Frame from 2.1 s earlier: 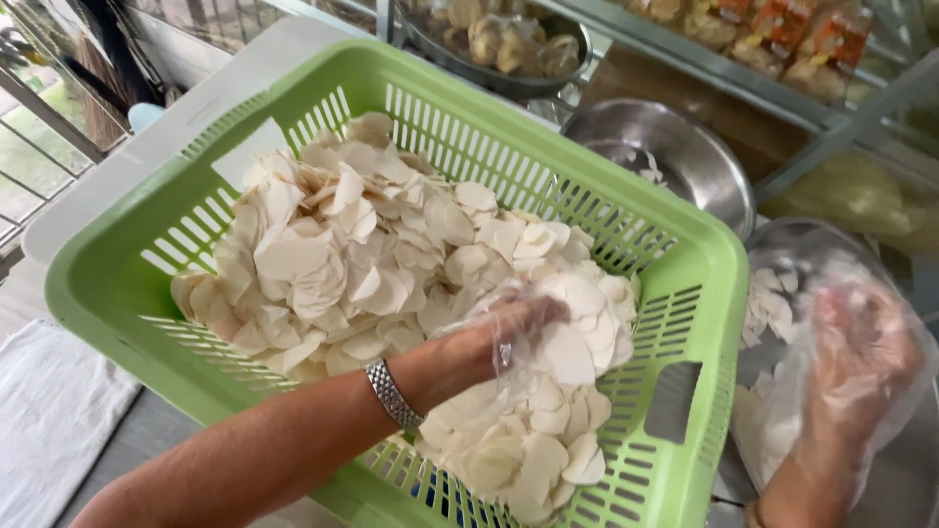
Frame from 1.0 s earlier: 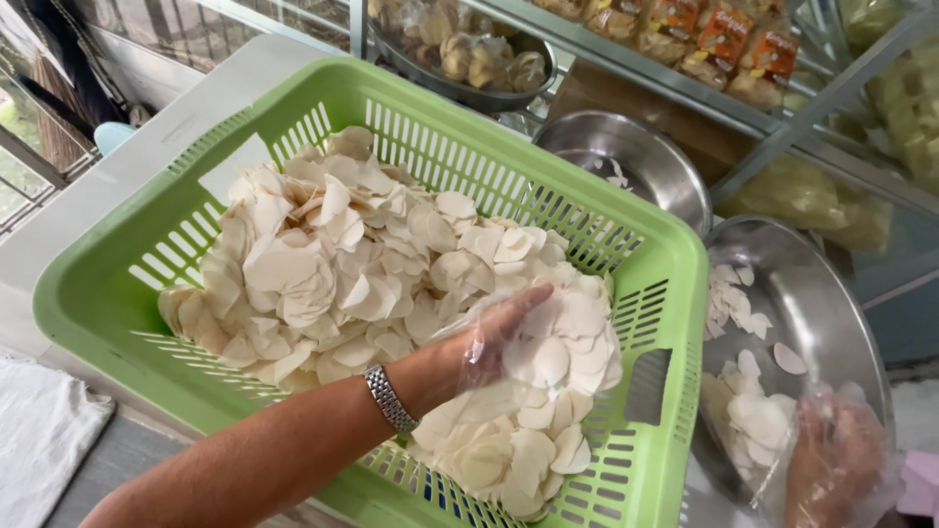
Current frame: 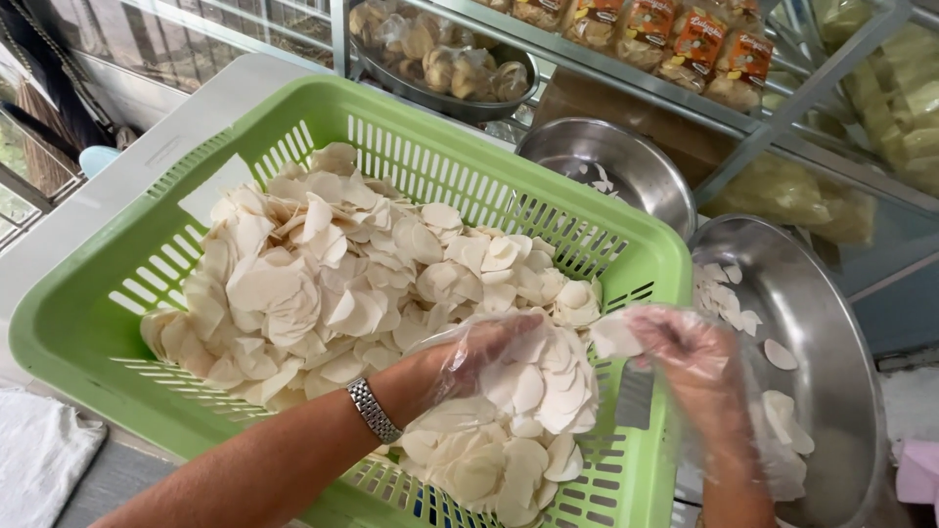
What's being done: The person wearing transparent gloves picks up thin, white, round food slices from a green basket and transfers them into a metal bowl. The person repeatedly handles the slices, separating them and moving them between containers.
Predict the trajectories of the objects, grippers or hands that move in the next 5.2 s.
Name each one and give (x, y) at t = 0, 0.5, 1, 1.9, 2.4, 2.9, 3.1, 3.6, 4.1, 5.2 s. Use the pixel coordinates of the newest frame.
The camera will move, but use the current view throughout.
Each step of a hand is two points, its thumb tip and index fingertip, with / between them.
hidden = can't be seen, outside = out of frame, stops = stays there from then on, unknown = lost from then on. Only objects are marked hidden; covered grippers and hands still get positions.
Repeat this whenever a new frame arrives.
handful of thin white slices: (546, 378) (544, 375) (547, 370) (542, 392) (546, 388) (543, 403) (543, 403) (553, 394) (550, 378) (528, 406)
thin white round slice: (613, 336) (763, 414) (768, 403) hidden hidden hidden hidden hidden hidden hidden
left hand: (534, 314)/(556, 333) (541, 304)/(560, 344) (544, 302)/(566, 333) (521, 274)/(580, 350) (519, 277)/(540, 310) (527, 294)/(546, 326) (528, 294)/(551, 333) (551, 307)/(544, 332) (538, 307)/(557, 323) (514, 302)/(546, 328)
right hand: (640, 326)/(634, 315) (800, 409)/(790, 402) (767, 407)/(765, 405) (551, 372)/(547, 325) (592, 361)/(591, 345) (549, 362)/(551, 337) (567, 362)/(544, 335) (590, 337)/(597, 323) (665, 173)/(668, 179) (534, 392)/(540, 339)

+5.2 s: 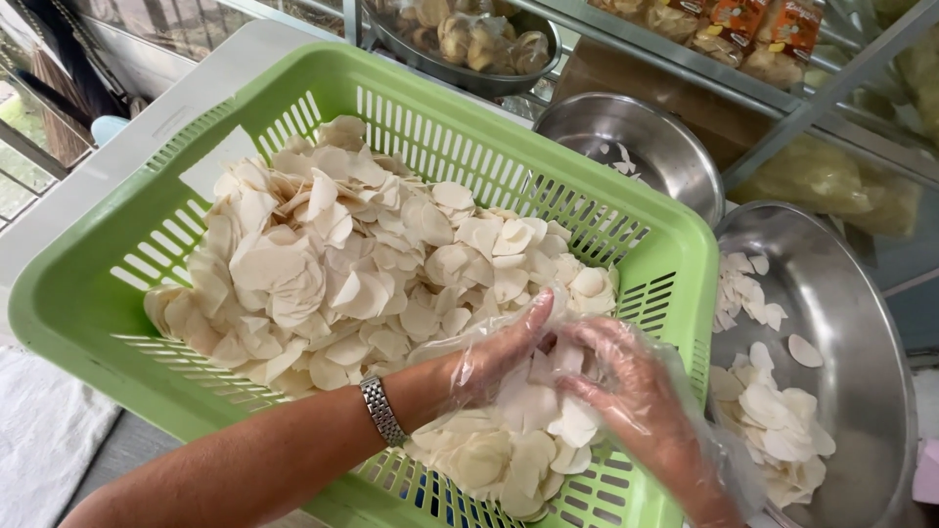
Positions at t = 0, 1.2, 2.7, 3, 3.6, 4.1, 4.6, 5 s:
handful of thin white slices: (552, 393) (561, 376) (566, 383) (564, 389) (571, 383) (566, 394) (563, 377) (554, 381)
small white slice piece: hidden hidden hidden hidden hidden hidden (652, 327) (784, 282)
left hand: (542, 287)/(570, 314) (523, 274)/(586, 315) (571, 311)/(577, 317) (576, 322)/(597, 343) (572, 329)/(583, 334) (564, 320)/(592, 318) (531, 314)/(561, 312) (515, 313)/(545, 309)
right hand: (557, 379)/(564, 325) (798, 258)/(828, 255) (613, 339)/(606, 340) (610, 346)/(609, 358) (606, 342)/(617, 329) (584, 356)/(608, 322) (678, 317)/(663, 312) (786, 286)/(797, 291)

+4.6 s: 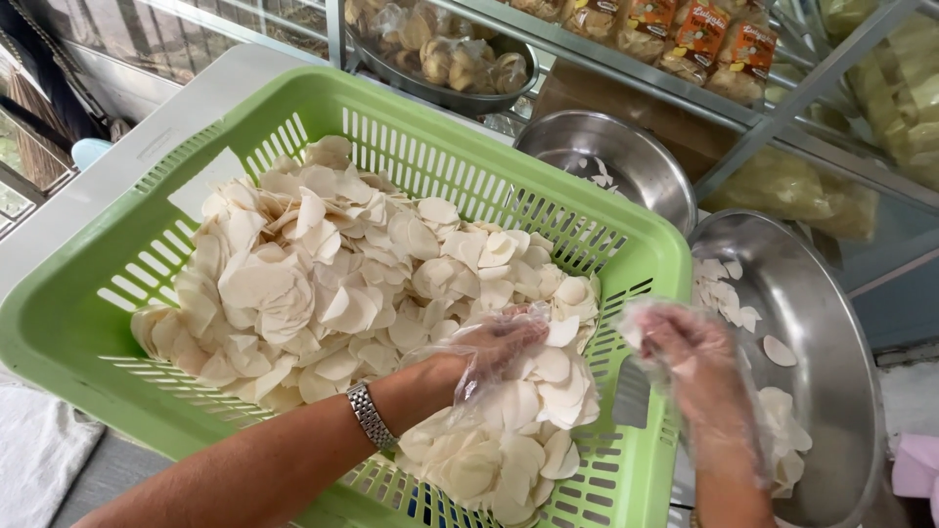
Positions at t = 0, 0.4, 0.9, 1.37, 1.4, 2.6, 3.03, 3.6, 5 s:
handful of thin white slices: (550, 381) (541, 385) (543, 382) (536, 412) (536, 412) (537, 360) (550, 358) (548, 325) (543, 323)
small white slice piece: (632, 329) (754, 283) hidden hidden hidden hidden hidden hidden hidden
thin white round slice: hidden hidden hidden hidden hidden (545, 334) (671, 319) hidden hidden
left hand: (518, 321)/(546, 318) (502, 320)/(531, 315) (503, 318)/(542, 321) (548, 352)/(557, 358) (548, 352)/(557, 358) (532, 310)/(539, 320) (535, 317)/(544, 325) (517, 293)/(539, 307) (522, 309)/(523, 328)
right hand: (655, 318)/(642, 314) (756, 287)/(766, 292) (771, 251)/(758, 256) (582, 370)/(568, 358) (585, 366)/(572, 355) (558, 363)/(552, 332) (708, 321)/(710, 295) (721, 348)/(738, 342) (725, 294)/(755, 282)

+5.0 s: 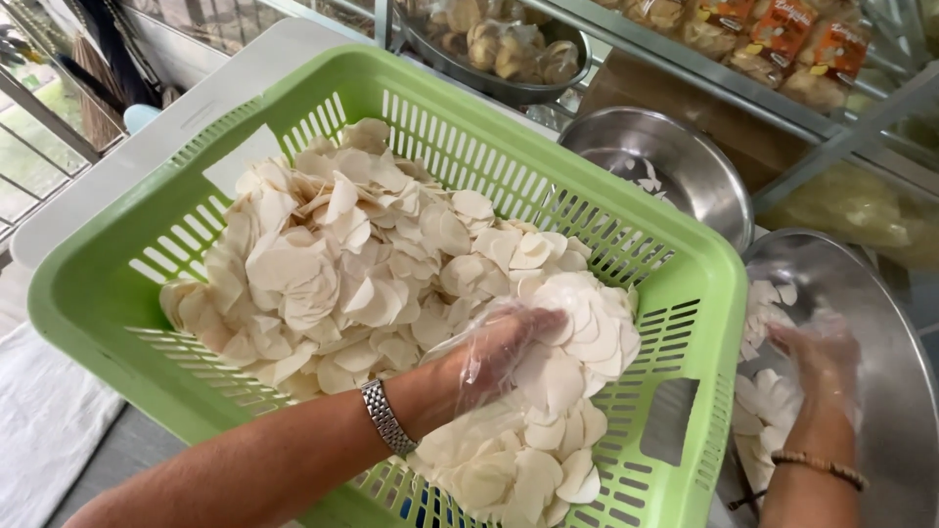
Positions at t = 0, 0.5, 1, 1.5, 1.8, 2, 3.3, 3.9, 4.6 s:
handful of thin white slices: (584, 334) (584, 333) (584, 344) (585, 384) (575, 380) (570, 384) (572, 379) (571, 388) (567, 392)
thin white round slice: hidden hidden hidden hidden hidden hidden hidden (588, 365) (820, 444)
left hand: (563, 317)/(563, 337) (573, 311)/(566, 328) (575, 325)/(579, 337) (593, 354)/(554, 345) (587, 368)/(579, 315) (580, 368)/(578, 320) (572, 325)/(590, 340) (574, 319)/(570, 330) (581, 348)/(578, 347)
right hand: (778, 320)/(812, 310) (585, 433)/(594, 373) (627, 382)/(616, 363) (633, 360)/(621, 327) (614, 377)/(606, 342) (595, 383)/(598, 321) (704, 406)/(704, 373) (632, 386)/(626, 351) (859, 457)/(833, 445)

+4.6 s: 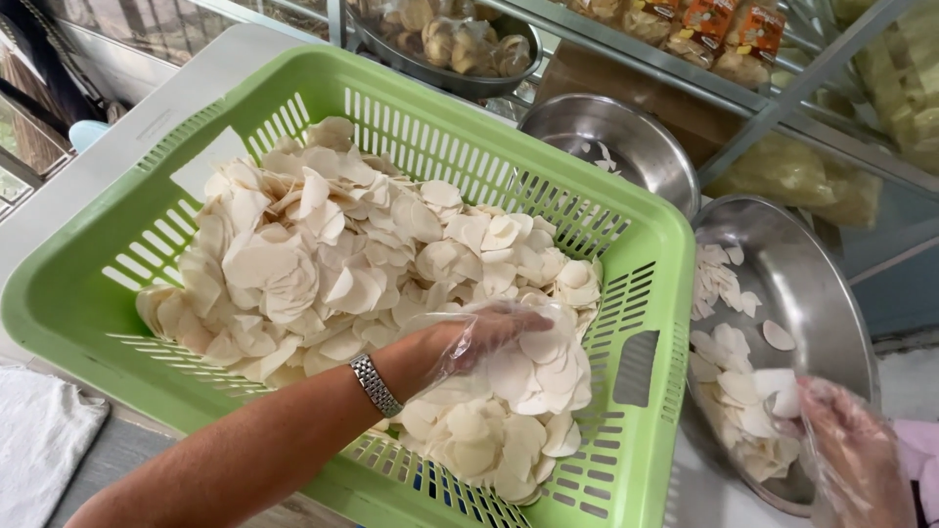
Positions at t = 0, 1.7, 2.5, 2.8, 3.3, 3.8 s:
handful of thin white slices: (543, 364) (557, 338) (539, 353) (550, 357) (545, 359) (541, 358)
left hand: (551, 320)/(550, 321) (520, 267)/(582, 302) (543, 297)/(570, 326) (557, 352)/(534, 331) (517, 368)/(540, 355) (546, 350)/(522, 355)
right hand: (812, 398)/(790, 390) (644, 372)/(647, 341) (578, 342)/(574, 315) (599, 341)/(596, 315) (581, 359)/(574, 325) (610, 348)/(602, 341)

